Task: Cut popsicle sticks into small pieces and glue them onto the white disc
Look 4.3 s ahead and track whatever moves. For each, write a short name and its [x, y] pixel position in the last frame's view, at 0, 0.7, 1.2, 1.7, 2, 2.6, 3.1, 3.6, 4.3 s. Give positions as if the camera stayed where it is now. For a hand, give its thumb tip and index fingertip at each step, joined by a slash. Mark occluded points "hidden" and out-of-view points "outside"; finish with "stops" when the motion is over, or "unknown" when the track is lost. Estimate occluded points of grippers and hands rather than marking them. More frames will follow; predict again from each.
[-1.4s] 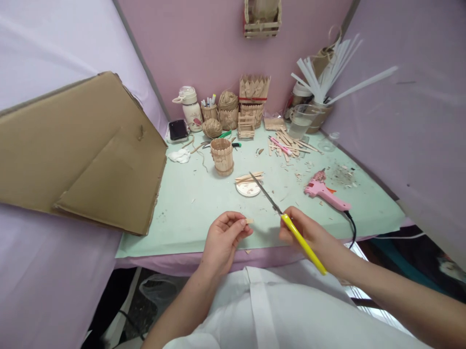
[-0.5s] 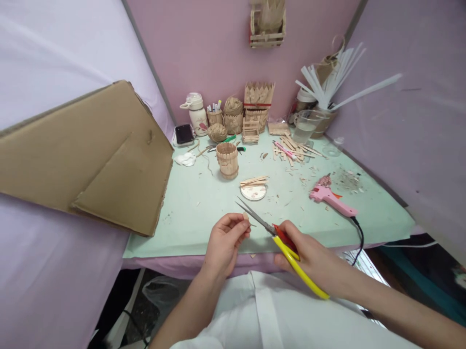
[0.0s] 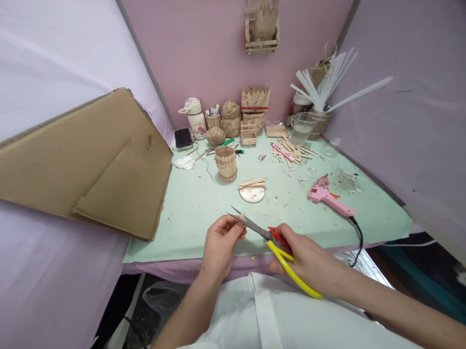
yellow and red handled scissors: [271, 238] [275, 221] [275, 218] [275, 216] [274, 215] [273, 210] [287, 208] [278, 205] [281, 203]
small popsicle stick piece: [242, 218] [253, 202] [254, 200] [254, 201] [255, 202] [255, 202] [236, 192] hidden hidden
left hand: [244, 223]/[243, 222] [258, 205]/[253, 208] [259, 202]/[255, 205] [259, 202]/[256, 205] [258, 203]/[256, 205] [257, 202]/[254, 203] [240, 197]/[237, 197] [246, 184]/[247, 186] [250, 181]/[253, 185]
right hand: [270, 261]/[282, 248] [271, 233]/[288, 242] [273, 228]/[289, 241] unknown

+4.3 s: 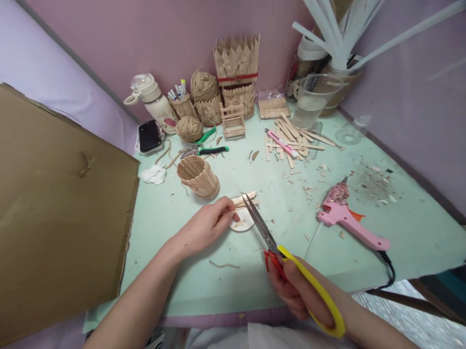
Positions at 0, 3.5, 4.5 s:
yellow and red handled scissors: [277, 251] hidden [226, 303]
small popsicle stick piece: hidden [219, 248] [201, 266]
left hand: [232, 214]/[237, 217] [221, 259]/[219, 245] [204, 273]/[206, 278]

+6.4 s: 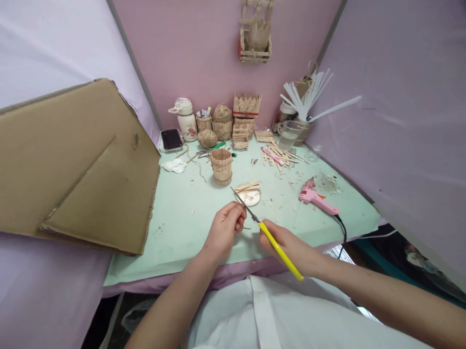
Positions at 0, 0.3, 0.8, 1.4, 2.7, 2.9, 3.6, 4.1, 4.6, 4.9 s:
yellow and red handled scissors: [261, 225] [262, 226] [271, 222] [268, 232] [270, 236] [271, 237] [270, 238] [271, 239] [280, 208] [276, 200]
small popsicle stick piece: [243, 206] [243, 208] [242, 211] [247, 213] [247, 217] [246, 217] [245, 219] [246, 220] [253, 224] [255, 226]
left hand: [244, 206]/[244, 219] [245, 210]/[243, 223] [242, 211]/[240, 223] [246, 217]/[244, 226] [249, 218]/[246, 231] [248, 219]/[244, 231] [246, 223]/[242, 234] [247, 223]/[244, 234] [255, 225]/[257, 237] [258, 227]/[260, 241]
right hand: [258, 238]/[270, 240] [257, 236]/[274, 244] [268, 236]/[283, 246] [268, 245]/[279, 253] [268, 245]/[285, 257] [273, 248]/[284, 262] [270, 253]/[282, 260] [272, 256]/[287, 258] [266, 228]/[275, 229] [261, 222]/[268, 219]

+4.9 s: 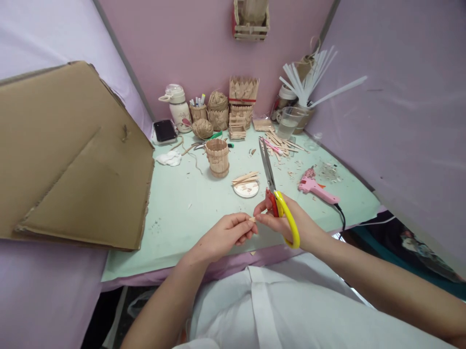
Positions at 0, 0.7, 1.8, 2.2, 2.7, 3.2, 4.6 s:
yellow and red handled scissors: [274, 192] [276, 191] [268, 225] [268, 227] [269, 228] [274, 232] [273, 218]
small popsicle stick piece: [252, 219] [253, 214] [242, 209] [242, 209] [243, 213] stops
left hand: [255, 220]/[258, 234] [254, 213]/[253, 215] [244, 209]/[244, 209] [245, 211]/[245, 211] [246, 213]/[246, 214] [249, 216]/[248, 217] [246, 214]/[248, 215]
right hand: [258, 215]/[266, 211] [258, 213]/[266, 212] [265, 248]/[273, 231] [265, 250]/[273, 232] [266, 246]/[279, 237] [274, 246]/[282, 242] [270, 233]/[284, 227]

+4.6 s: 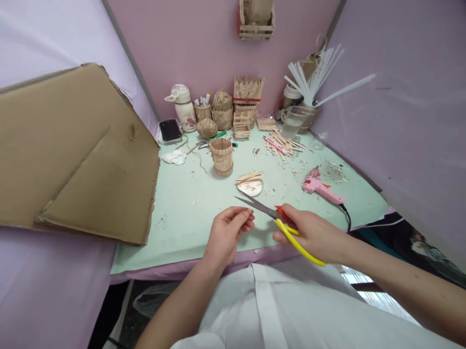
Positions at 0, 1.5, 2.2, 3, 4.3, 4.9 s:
yellow and red handled scissors: [277, 216] [280, 229] [283, 230] [284, 231] [264, 198] [267, 199]
small popsicle stick piece: [250, 210] [249, 214] [251, 215] [254, 216] [245, 180] [243, 181]
left hand: [250, 212]/[251, 213] [254, 216]/[254, 218] [254, 219]/[254, 219] [257, 216]/[258, 219] [245, 179]/[243, 180] [248, 181]/[247, 183]
right hand: [274, 231]/[288, 226] [277, 244]/[291, 237] [279, 250]/[291, 238] [286, 243]/[295, 242] [260, 209]/[271, 215] [261, 212]/[272, 210]

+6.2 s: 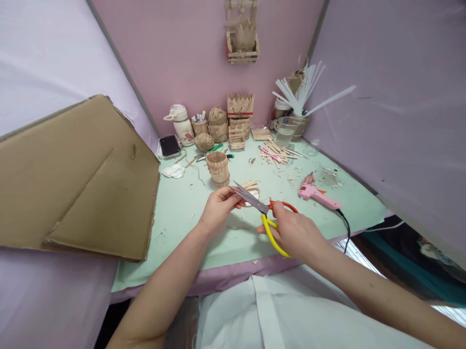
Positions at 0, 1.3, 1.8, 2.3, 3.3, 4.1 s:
right hand: [258, 224]/[272, 214] [263, 225]/[275, 218] [263, 226]/[276, 219] [267, 224]/[275, 219] [266, 227]/[277, 220] [267, 219]/[279, 232]

